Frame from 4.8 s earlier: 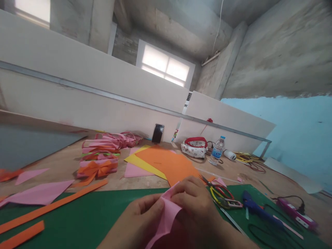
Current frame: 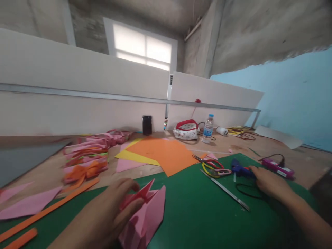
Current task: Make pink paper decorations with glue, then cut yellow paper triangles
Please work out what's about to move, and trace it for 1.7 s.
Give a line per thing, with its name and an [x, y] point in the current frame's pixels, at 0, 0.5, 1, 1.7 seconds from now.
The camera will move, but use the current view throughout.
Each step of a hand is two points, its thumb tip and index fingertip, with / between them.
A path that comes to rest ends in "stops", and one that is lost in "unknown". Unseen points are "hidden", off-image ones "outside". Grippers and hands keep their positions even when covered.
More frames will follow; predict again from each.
folded pink paper decoration: [145, 214] [139, 216] [139, 219] [140, 223]
blue hot glue gun: [243, 169] [261, 131] [170, 166] [167, 200]
left hand: [143, 197]/[137, 198] [118, 211]/[128, 216] unknown
right hand: [260, 179]/[250, 174] [250, 147]/[245, 155] [164, 189]/[158, 186] [166, 219]/[170, 201]

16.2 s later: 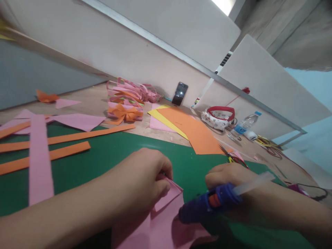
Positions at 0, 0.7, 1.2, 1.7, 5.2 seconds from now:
folded pink paper decoration: [158, 221] [161, 218] [175, 215] [175, 213] [195, 166]
blue hot glue gun: [210, 204] [217, 199] [224, 190] [217, 179] [304, 189]
left hand: [161, 185]/[166, 195] [164, 184]/[166, 195] [171, 184]/[168, 192] [165, 178]/[171, 179] unknown
right hand: [218, 206]/[224, 207] [223, 200]/[234, 201] [213, 222]/[205, 215] [213, 205]/[201, 191] [208, 173]/[205, 168]

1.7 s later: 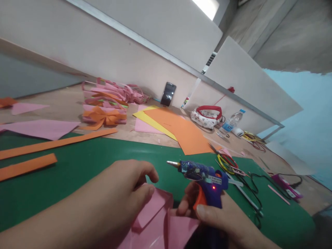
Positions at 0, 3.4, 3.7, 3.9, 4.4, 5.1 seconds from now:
folded pink paper decoration: [158, 225] [177, 171] [171, 190] [174, 200] [175, 188] [180, 169]
blue hot glue gun: [205, 180] [283, 181] stops
right hand: [198, 211]/[187, 196] [191, 178]/[189, 172] [179, 188]/[182, 186] [178, 195]/[182, 192] [177, 193]/[188, 193] [191, 167]/[191, 172]

